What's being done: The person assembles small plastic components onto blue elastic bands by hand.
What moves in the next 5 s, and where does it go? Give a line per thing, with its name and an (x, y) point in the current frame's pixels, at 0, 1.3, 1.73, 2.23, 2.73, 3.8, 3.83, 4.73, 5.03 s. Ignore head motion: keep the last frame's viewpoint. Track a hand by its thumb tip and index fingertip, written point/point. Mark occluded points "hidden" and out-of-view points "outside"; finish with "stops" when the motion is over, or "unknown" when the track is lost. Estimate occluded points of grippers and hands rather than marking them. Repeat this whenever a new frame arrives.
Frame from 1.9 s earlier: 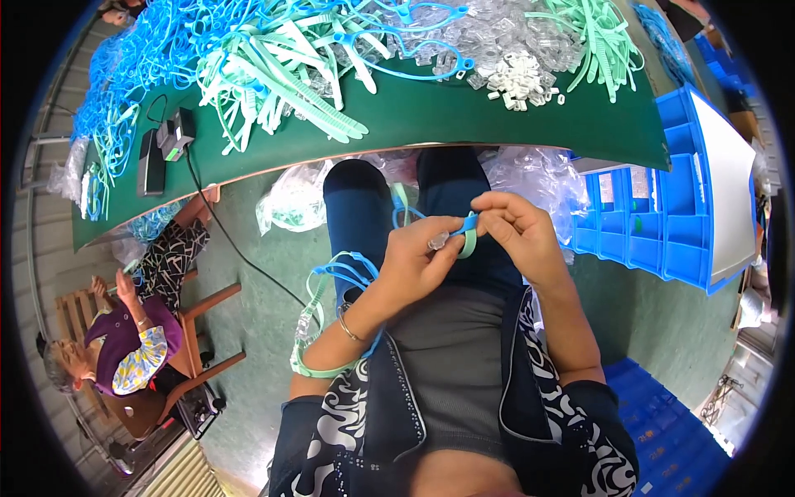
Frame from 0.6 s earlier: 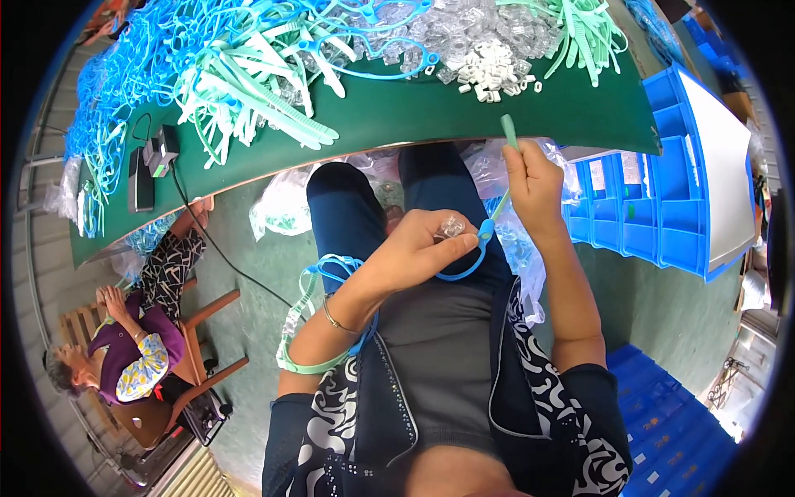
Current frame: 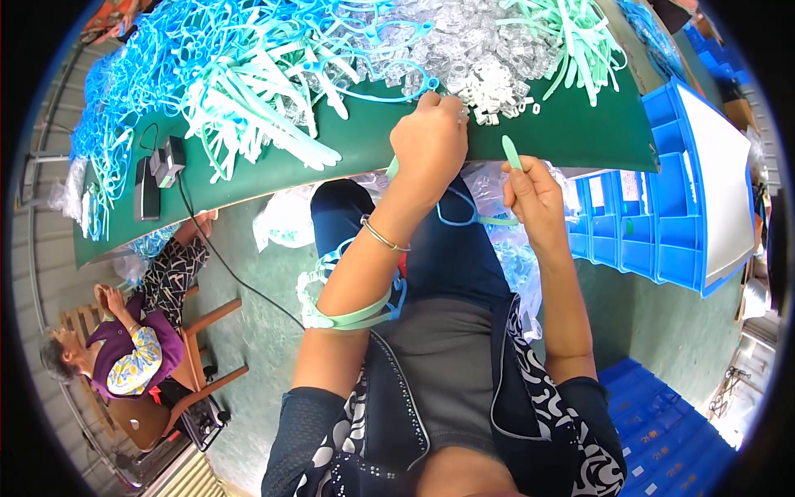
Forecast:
blue goggle frame: (452, 211) (441, 235) (449, 246) (444, 252) (430, 258) (442, 252) (443, 253) (423, 223) (417, 214)
mint green strap: (512, 159) (472, 220) (465, 201) (448, 215) (435, 228) (440, 233) (440, 233) (444, 241) (426, 241)
mint green strap: (393, 168) hidden (411, 252) hidden hidden hidden hidden hidden hidden
clear plastic buckle: (462, 114) (412, 199) (420, 199) (422, 209) (416, 217) (422, 234) (420, 234) (398, 245) (390, 249)
small white strap loop: hidden (461, 214) hidden hidden hidden hidden hidden (429, 240) (425, 240)
left hand: (462, 118)/(456, 110) (445, 205)/(442, 210) (429, 202)/(444, 192) (416, 211)/(423, 225) (396, 211)/(410, 229) (420, 231)/(426, 227) (421, 231)/(427, 228) (420, 238)/(427, 242) (423, 252)/(418, 247)
right hand: (515, 170)/(503, 170) (454, 220)/(460, 205) (480, 213)/(478, 199) (463, 219)/(451, 215) (444, 224)/(433, 224) (451, 234)/(448, 235) (448, 238)/(446, 233) (425, 250)/(425, 233) (429, 247)/(435, 234)

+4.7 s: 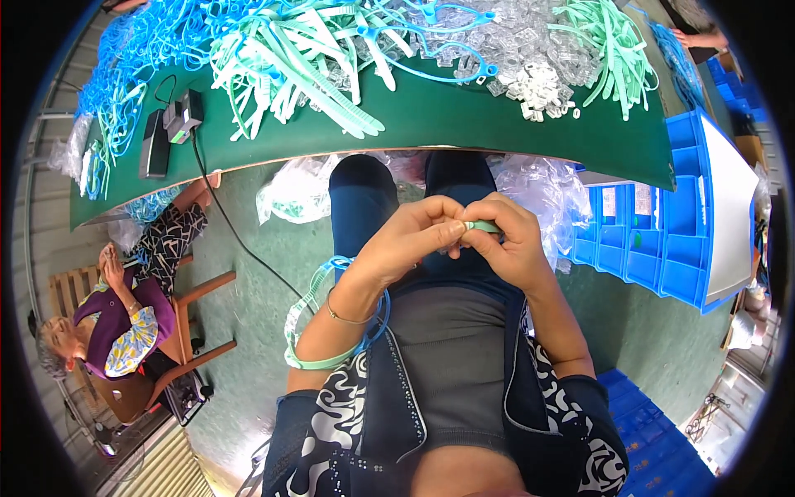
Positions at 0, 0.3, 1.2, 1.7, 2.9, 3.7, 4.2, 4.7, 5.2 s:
blue goggle frame: (467, 207) (461, 196) (468, 202) (448, 198) hidden hidden hidden hidden hidden
mint green strap: (484, 227) (467, 225) (462, 222) (467, 223) hidden hidden hidden hidden hidden
blue goggle frame: hidden hidden hidden hidden (449, 184) (461, 211) (433, 188) (422, 193) (416, 198)
mint green strap: hidden hidden hidden hidden hidden (579, 185) (457, 213) (459, 228) (478, 239)
left hand: (462, 221)/(466, 226) (464, 236)/(457, 231) (458, 228)/(457, 219) (438, 220)/(442, 232) (486, 213)/(504, 180) (450, 200)/(463, 191) (434, 203)/(437, 181) (438, 210)/(440, 184) (460, 225)/(465, 200)
right hand: (464, 234)/(467, 217) (469, 232)/(476, 220) (480, 219)/(484, 221) (460, 233)/(461, 213) (527, 176)/(524, 164) (586, 192)/(584, 169) (467, 199)/(453, 200) (462, 206)/(448, 211) (475, 211)/(463, 212)

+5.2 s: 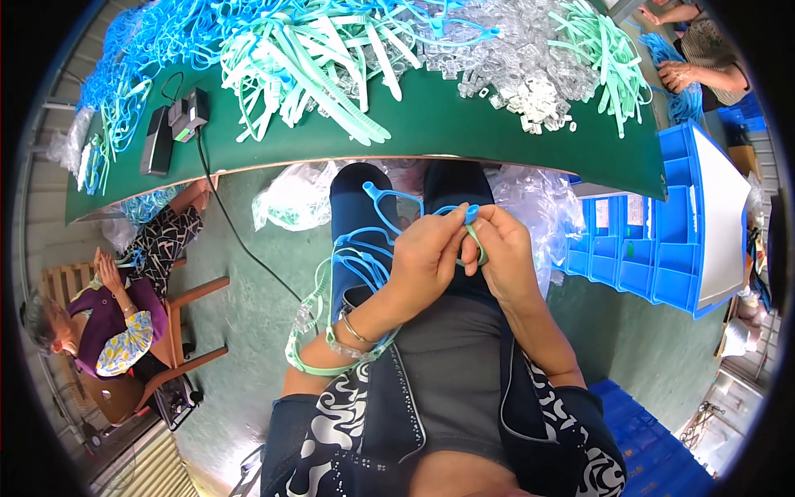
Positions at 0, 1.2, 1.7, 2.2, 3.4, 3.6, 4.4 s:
blue goggle frame: (420, 205) (478, 227) (488, 246) (508, 241) (470, 172) stops
mint green strap: (478, 246) (478, 228) (504, 217) (544, 181) (505, 143) (508, 159) (517, 162)
small white strap loop: hidden hidden hidden hidden (495, 130) (495, 146) (509, 153)
left hand: (461, 232)/(467, 207) (464, 237)/(466, 234) (481, 236)/(480, 238) (505, 225)/(501, 231) (489, 134)/(490, 131) (490, 142)/(488, 138) (494, 137)/(487, 148)
right hand: (476, 218)/(464, 220) (493, 212)/(473, 207) (535, 184)/(524, 185) (550, 152)/(550, 150) (510, 151)/(517, 132) (505, 161)/(513, 139) (498, 158)/(506, 146)

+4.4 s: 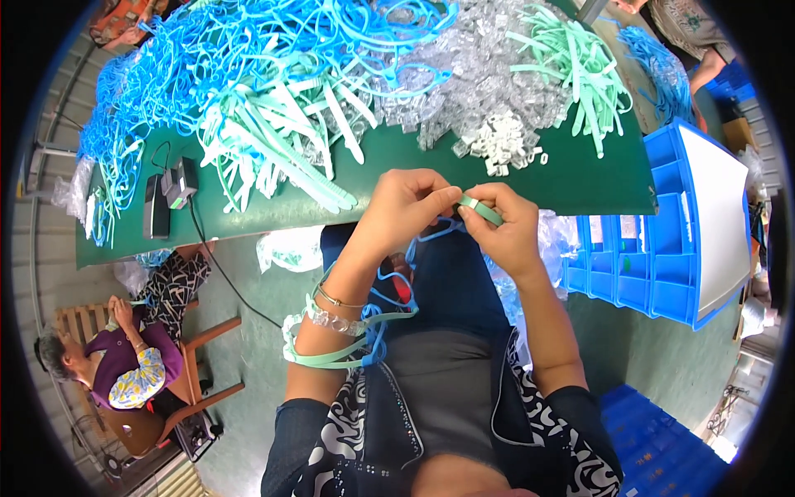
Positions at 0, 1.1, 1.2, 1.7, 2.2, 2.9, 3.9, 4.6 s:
blue goggle frame: (435, 232) (462, 256) (461, 261) (456, 271) (448, 285) (437, 304) hidden hidden
mint green strap: (482, 211) (468, 229) (467, 234) (466, 255) (450, 257) (454, 275) (465, 284) (431, 280)
clear plastic buckle: hidden (458, 238) (454, 240) (447, 245) (441, 251) hidden hidden hidden
left hand: (455, 190)/(451, 201) (440, 219)/(450, 237) (437, 222)/(448, 241) (430, 228)/(445, 246) (442, 256)/(437, 258) (432, 269)/(437, 277) (440, 285)/(435, 283) (437, 286)/(429, 272)
right hand: (463, 210)/(470, 197) (477, 249)/(476, 228) (474, 257)/(474, 236) (467, 271)/(466, 249) (462, 261)/(464, 260) (444, 288)/(449, 270) (443, 296)/(447, 277) (445, 274)/(447, 272)

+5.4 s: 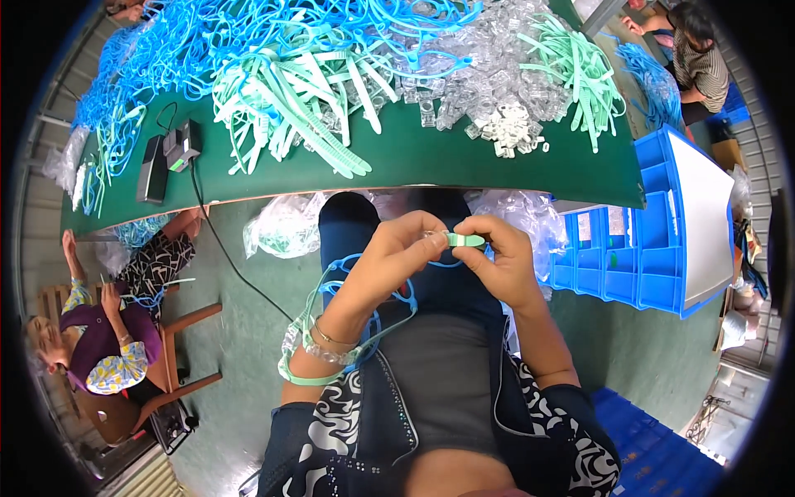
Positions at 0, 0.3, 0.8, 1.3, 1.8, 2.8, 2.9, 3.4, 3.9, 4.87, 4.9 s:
blue goggle frame: (445, 263) (448, 267) (445, 264) (453, 246) (425, 244) (383, 233) (388, 228) (415, 218) (412, 225) (401, 236) (405, 235)
mint green strap: (467, 240) (460, 248) (454, 236) (376, 215) (372, 229) (367, 255) (367, 252) (369, 234) (378, 225) (368, 242) (371, 240)
small white strap loop: (461, 240) (460, 246) (456, 237) (323, 193) hidden hidden hidden hidden hidden hidden hidden
clear plastic buckle: (437, 237) (431, 247) (420, 231) (297, 193) (401, 205) (333, 215) (343, 220) (387, 245) (413, 260) (424, 279) (427, 278)
mint green strap: hidden hidden hidden hidden hidden (406, 211) (415, 232) (428, 232) (445, 243) (448, 271) (450, 270)
left hand: (444, 238)/(446, 243) (434, 241)/(441, 246) (421, 232)/(431, 228) (278, 194)/(292, 185) (415, 210)/(422, 213) (356, 213)/(366, 192) (369, 218)/(378, 198) (411, 237)/(415, 214) (430, 251)/(432, 229) (433, 261)/(441, 243) (435, 260)/(443, 242)
right hand: (456, 250)/(462, 231) (454, 255)/(461, 235) (450, 249)/(455, 226) (446, 251)/(448, 238) (390, 315)/(385, 310) (412, 190)/(405, 177) (417, 226)/(417, 211) (439, 239)/(434, 230) (451, 240)/(443, 237) (445, 248)/(436, 248) (448, 247)/(438, 248)

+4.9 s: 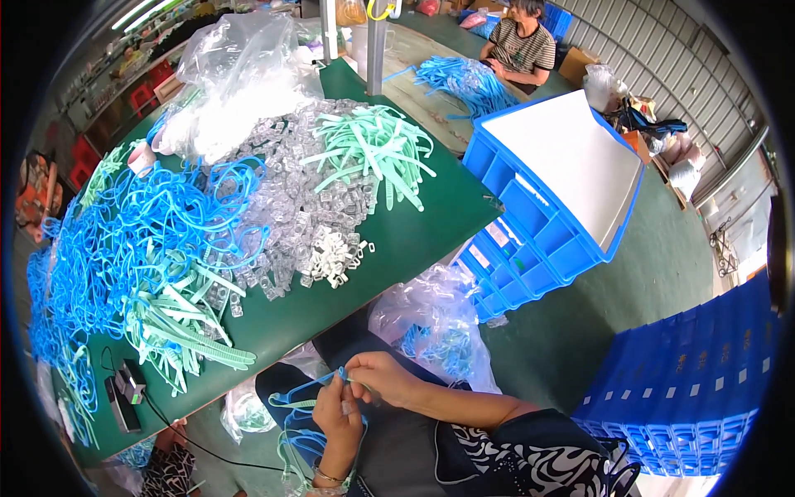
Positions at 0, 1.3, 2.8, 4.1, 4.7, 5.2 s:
blue goggle frame: (311, 385) (356, 395) (372, 391) (392, 407) (381, 392) (373, 377)
mint green strap: (288, 403) (331, 383) (335, 398) (345, 405) (330, 404) (318, 402)
clear plastic buckle: (347, 406) (354, 413) (352, 409) (371, 418) (366, 409) (364, 394)
mint green strap: (363, 389) (380, 410) (366, 361) (358, 385) (356, 352) (360, 288)
left hand: (346, 389)/(340, 374) (373, 409)/(375, 402) (374, 403)/(378, 399) (391, 415)/(388, 418) (381, 403)/(381, 401) (367, 395)/(366, 379)
right hand: (348, 374)/(343, 378) (381, 393)/(380, 393) (367, 365)/(364, 379) (367, 390)/(370, 386) (354, 353)/(355, 347) (351, 294)/(350, 290)

